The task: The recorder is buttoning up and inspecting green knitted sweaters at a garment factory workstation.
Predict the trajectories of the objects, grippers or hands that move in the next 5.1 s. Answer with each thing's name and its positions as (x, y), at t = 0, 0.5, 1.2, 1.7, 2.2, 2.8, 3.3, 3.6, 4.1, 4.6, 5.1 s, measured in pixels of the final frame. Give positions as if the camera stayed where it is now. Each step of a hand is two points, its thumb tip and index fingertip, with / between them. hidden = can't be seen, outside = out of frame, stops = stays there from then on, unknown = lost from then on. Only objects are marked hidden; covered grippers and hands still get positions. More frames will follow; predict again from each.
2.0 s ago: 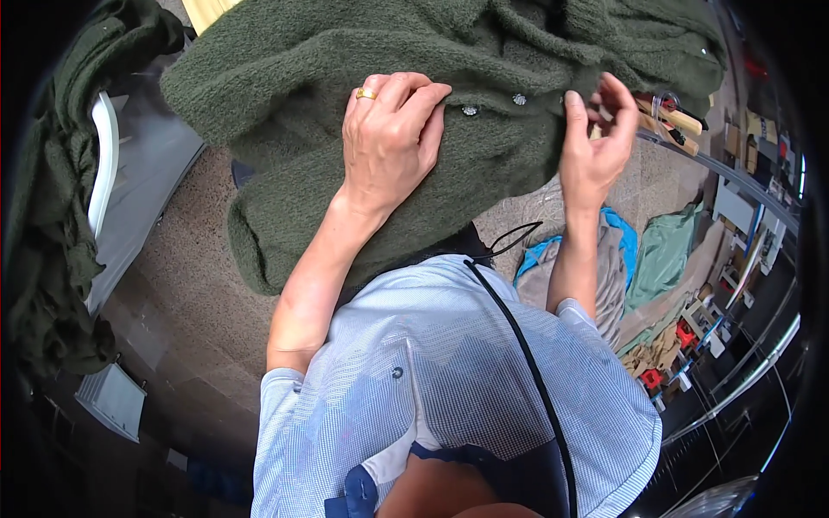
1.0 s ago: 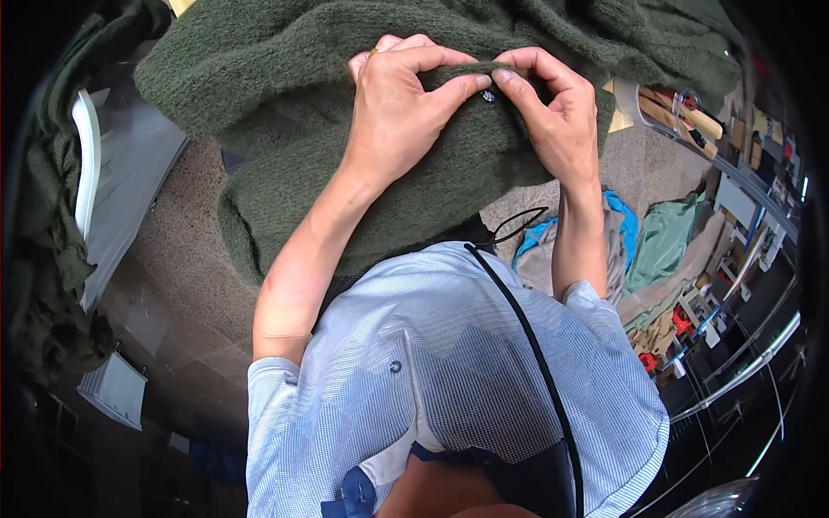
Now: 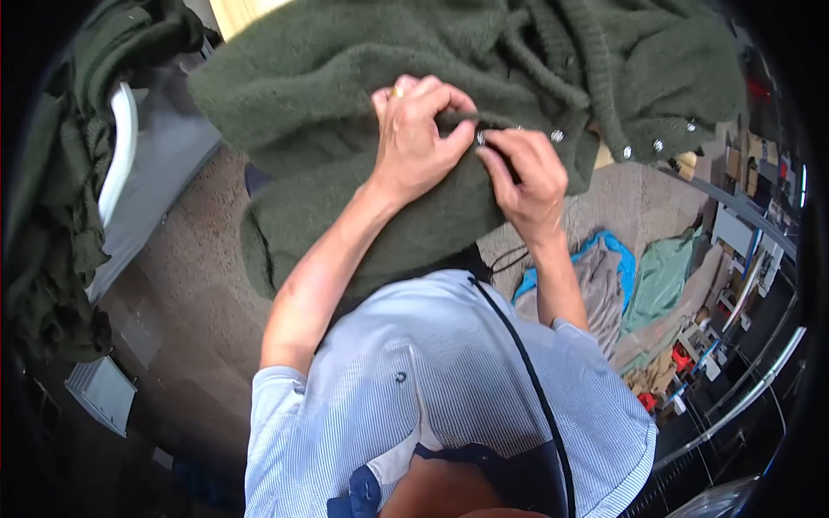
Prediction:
dark green knitted cardigan: (421, 136) (401, 112) (402, 111) (408, 111) (404, 111) (405, 112) (404, 105) (403, 104) (404, 109) (411, 110) (408, 119)
left hand: (462, 125)/(462, 118) (461, 131)/(457, 119) (452, 128)/(451, 111) (460, 142)/(451, 117) (456, 140)/(451, 116) (453, 146)/(451, 124) (448, 141)/(453, 121) (450, 138)/(452, 119) (446, 133)/(444, 122) (443, 135)/(446, 124) (451, 146)/(451, 128)
right hand: (484, 150)/(491, 137) (476, 142)/(481, 135) (468, 141)/(470, 138) (471, 146)/(468, 141) (473, 146)/(472, 142) (470, 145)/(476, 129) (468, 139)/(472, 130) (472, 139)/(474, 131) (476, 137)/(478, 132) (475, 134)/(477, 125) (473, 145)/(474, 131)

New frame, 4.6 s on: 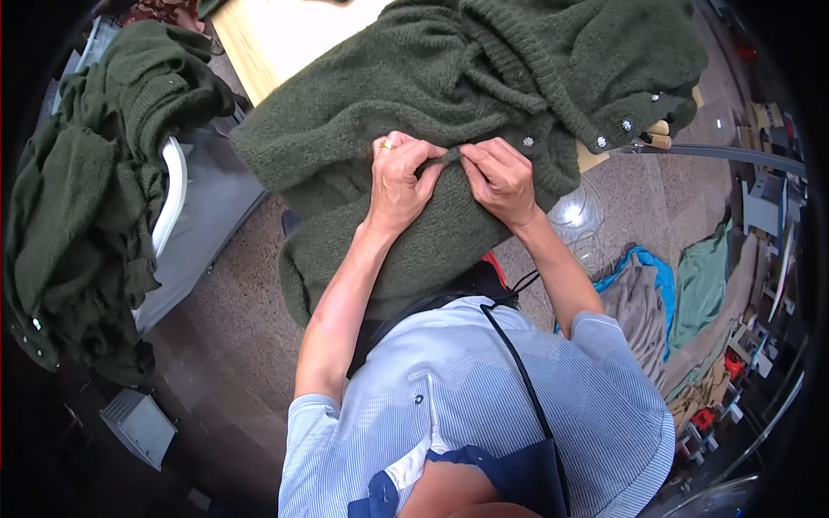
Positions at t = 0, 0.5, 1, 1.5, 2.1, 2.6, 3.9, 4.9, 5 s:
dark green knitted cardigan: (408, 145) (407, 153) (408, 152) (408, 148) (410, 136) (408, 139) (388, 152) (397, 145) (397, 141)
left hand: (440, 163)/(439, 152) (448, 170)/(444, 155) (445, 175)/(445, 157) (445, 168)/(443, 159) (449, 150)/(443, 148) (455, 153)/(445, 146) (446, 140)/(452, 118) (437, 140)/(440, 124) (435, 138)/(438, 123)
right hand: (466, 157)/(464, 148) (466, 166)/(461, 153) (469, 166)/(464, 153) (464, 167)/(464, 155) (462, 144)/(463, 143) (468, 137)/(467, 141) (462, 136)/(461, 126) (454, 142)/(447, 123) (452, 142)/(445, 122)

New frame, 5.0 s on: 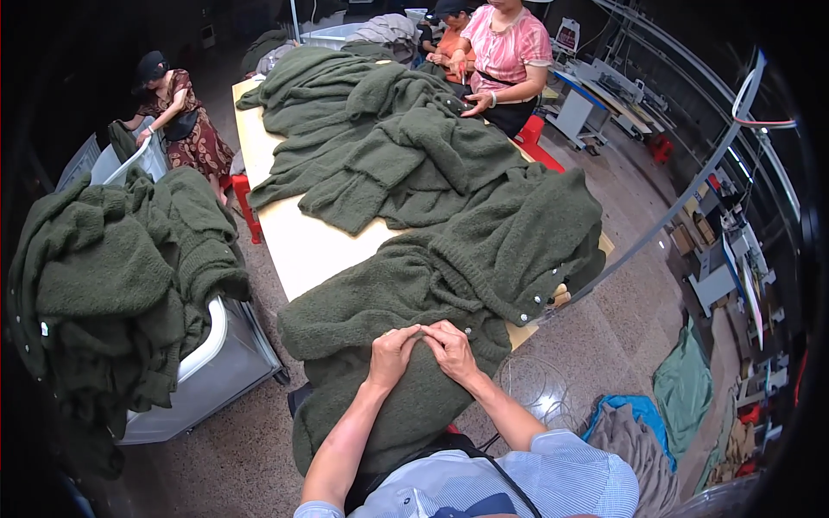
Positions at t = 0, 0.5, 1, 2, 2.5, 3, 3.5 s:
dark green knitted cardigan: (391, 339) (390, 339) (390, 334) (381, 349) stops
left hand: (416, 337)/(418, 326) (414, 335)/(415, 325) (413, 335)/(414, 325) (386, 352)/(387, 344) (390, 351)/(389, 343) (389, 343)/(390, 333) (395, 354)/(391, 347)
right hand: (427, 339)/(422, 326) (425, 337)/(425, 329) (426, 333)/(425, 328) (403, 366)/(398, 357) (404, 366)/(399, 358) (404, 360)/(398, 352) (405, 365)/(401, 360)

